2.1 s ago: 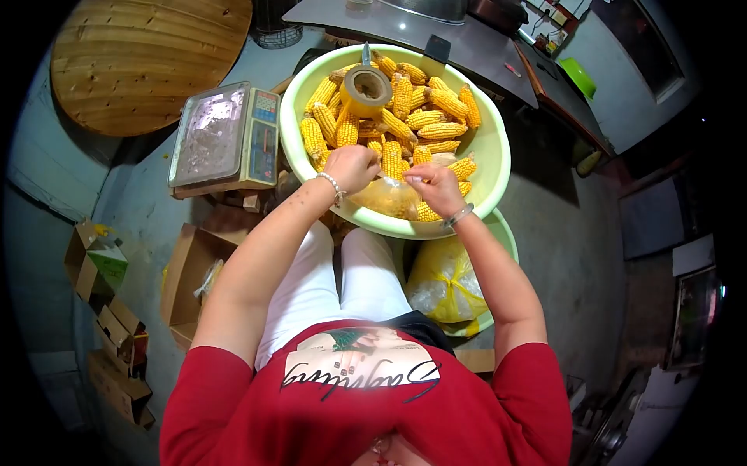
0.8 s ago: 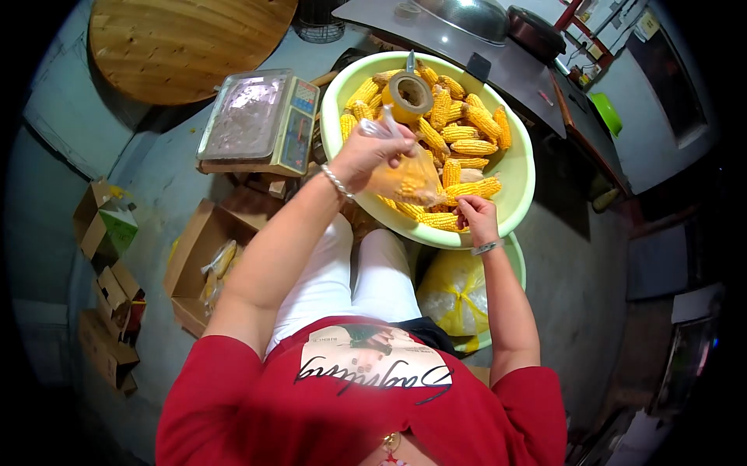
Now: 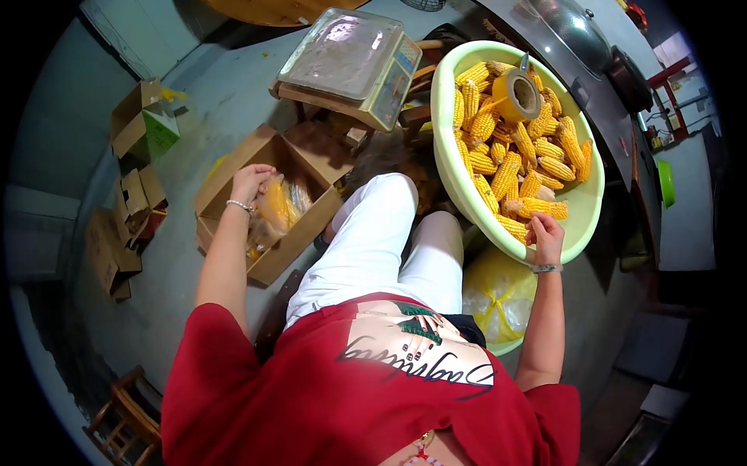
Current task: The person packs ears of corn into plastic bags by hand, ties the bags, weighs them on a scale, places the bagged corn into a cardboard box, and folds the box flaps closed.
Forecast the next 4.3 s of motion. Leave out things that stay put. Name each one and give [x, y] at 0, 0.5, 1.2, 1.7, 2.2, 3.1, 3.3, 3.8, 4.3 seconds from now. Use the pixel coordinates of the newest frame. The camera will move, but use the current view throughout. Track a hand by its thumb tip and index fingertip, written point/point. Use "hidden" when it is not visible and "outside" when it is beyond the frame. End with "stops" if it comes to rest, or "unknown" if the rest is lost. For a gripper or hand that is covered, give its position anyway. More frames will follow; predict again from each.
clear plastic bag of corn: [274, 203] [278, 205] [285, 185] stops
left hand: [270, 174]/[271, 170] [263, 188]/[268, 182] [278, 175]/[282, 172] [276, 189]/[276, 191] [283, 191]/[283, 191] [307, 213]/[303, 213] [300, 206]/[297, 205] [311, 209]/[304, 221] [306, 226]/[298, 216]

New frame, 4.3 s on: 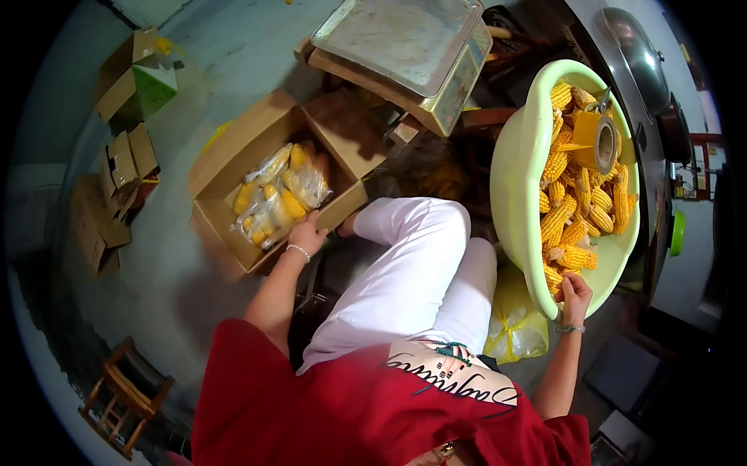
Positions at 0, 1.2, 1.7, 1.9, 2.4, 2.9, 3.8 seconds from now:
clear plastic bag: hidden hidden hidden hidden [515, 336] [530, 344] [549, 330]
left hand: [326, 229]/[316, 213] [449, 231]/[447, 223] [484, 267]/[482, 259] [482, 265]/[480, 258] [480, 264]/[478, 258] [480, 268]/[478, 261] [560, 305]/[567, 302]
right hand: [565, 278]/[563, 274] [587, 337]/[587, 337] [527, 349]/[526, 343] [513, 340]/[515, 336] [514, 338]/[513, 335] [546, 349]/[544, 346] [579, 317]/[571, 320]

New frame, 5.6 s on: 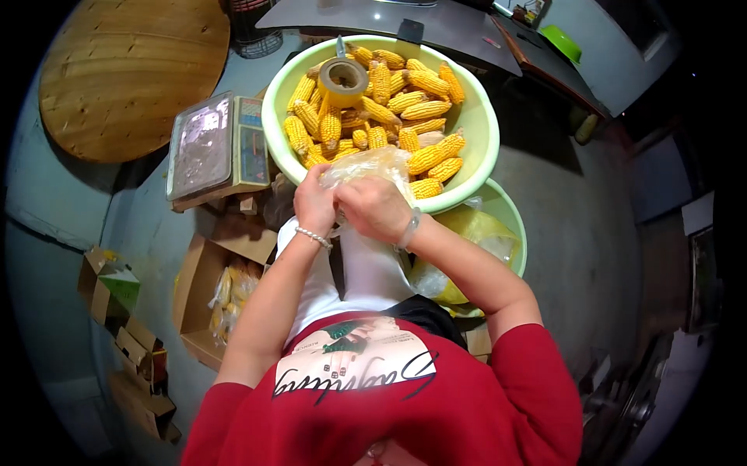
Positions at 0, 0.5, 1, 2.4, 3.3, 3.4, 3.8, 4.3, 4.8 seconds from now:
clear plastic bag: [371, 170] [361, 178] [379, 167] [389, 167] [384, 180] [380, 181] [369, 179] [378, 162] [380, 162]
ear of yellow corn: [378, 111] [378, 111] [378, 111] [385, 118] [377, 163] [375, 169] [370, 168] [377, 162] [380, 163]
left hand: [341, 183]/[328, 168] [330, 194]/[326, 176] [339, 170]/[328, 177] [355, 165]/[346, 171] [353, 159]/[345, 167] [351, 158]/[344, 165] [348, 161]/[345, 161] [341, 163]/[342, 151] [346, 154]/[346, 151]
right hand: [346, 206]/[349, 205] [399, 171]/[388, 150] [413, 137]/[412, 125] [386, 130]/[398, 123] [390, 177]/[371, 154] [390, 181]/[370, 162] [384, 170]/[375, 158] [427, 143]/[428, 138] [408, 141]/[415, 143]

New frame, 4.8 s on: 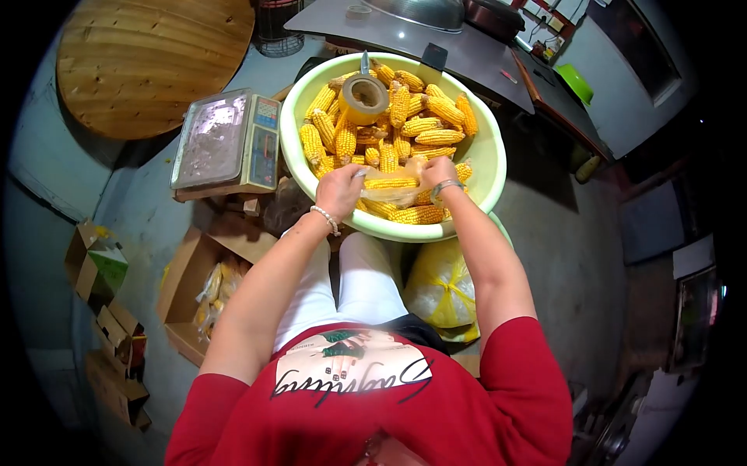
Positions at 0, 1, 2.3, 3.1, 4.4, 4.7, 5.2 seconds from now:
clear plastic bag: [391, 184] [412, 194] [427, 217] [393, 187] [213, 130] [208, 127] [204, 126]
ear of yellow corn: [391, 184] [404, 203] hidden [393, 213] [214, 138] stops
left hand: [363, 173]/[362, 170] [408, 183]/[396, 162] [435, 225]/[433, 196] [410, 145]/[407, 133] [195, 91]/[195, 90] [189, 112]/[186, 106] [264, 213]/[267, 211]
right hand: [419, 166]/[426, 169] [439, 168]/[435, 167] [442, 205]/[443, 199] [453, 194]/[451, 192] [441, 201]/[442, 199] stops

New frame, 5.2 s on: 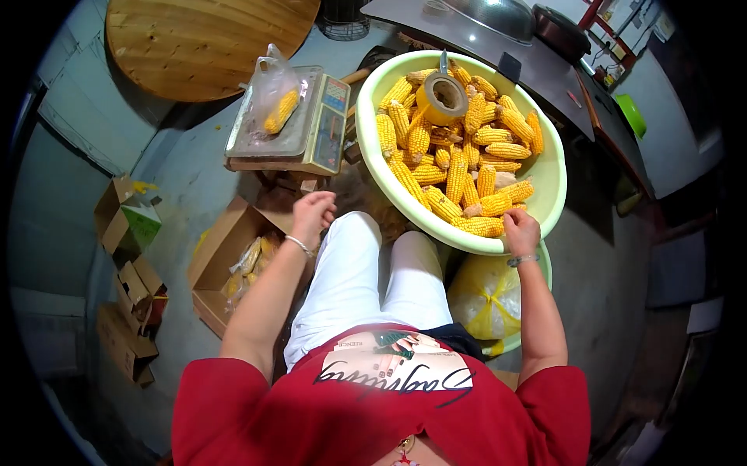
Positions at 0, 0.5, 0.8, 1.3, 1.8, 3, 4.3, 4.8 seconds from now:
clear plastic bag: [275, 98] [275, 98] [275, 98] [275, 98] [275, 98] [278, 97] [381, 78] [466, 213]
ear of yellow corn: [281, 111] [281, 111] [281, 111] [281, 111] [281, 111] [281, 109] [375, 99] [462, 220]
left hand: [330, 198]/[333, 196] [379, 232]/[382, 230] [377, 232]/[381, 230] [375, 233]/[379, 230] [341, 222]/[344, 222] [275, 68]/[258, 52] [396, 25]/[400, 28] [486, 188]/[484, 187]
right hand: [507, 214]/[507, 214] [507, 215]/[508, 215] [506, 217]/[507, 217] [504, 219]/[505, 219] [503, 218]/[503, 218] [503, 218]/[504, 217] [505, 218]/[505, 216] [480, 211]/[477, 194]

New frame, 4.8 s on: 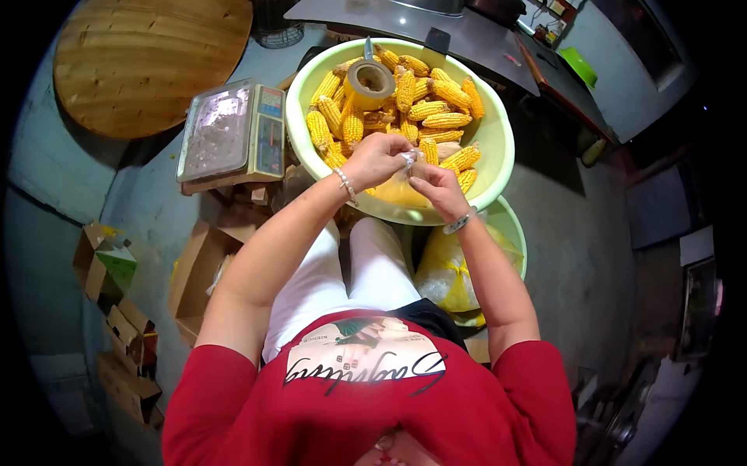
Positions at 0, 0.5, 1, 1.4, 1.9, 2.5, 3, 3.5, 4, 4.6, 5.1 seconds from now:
clear plastic bag: [400, 186] [420, 197] [410, 194] [423, 197] [407, 197] [418, 195] [419, 199] [419, 185] [251, 203] [212, 291] [216, 291]
ear of yellow corn: [400, 195] [400, 197] [400, 200] [419, 201] [407, 198] [415, 199] [416, 202] [416, 197] [252, 213] [215, 295] hidden
left hand: [413, 157]/[412, 157] [412, 185]/[417, 175] [424, 175]/[430, 151] [414, 191]/[423, 175] [408, 187]/[414, 183] [408, 168]/[408, 163] [420, 190]/[424, 177] [416, 177]/[412, 178] [249, 162]/[249, 158] [203, 276]/[203, 272] [222, 284]/[220, 281]
right hand: [414, 182]/[409, 166] [413, 173]/[407, 171] [416, 183]/[417, 193] [423, 185]/[417, 181] [418, 181]/[418, 178] [443, 185]/[440, 180] [423, 182]/[424, 189] [442, 159]/[435, 152] [399, 189]/[396, 183] [391, 190]/[389, 188] [391, 192]/[389, 190]

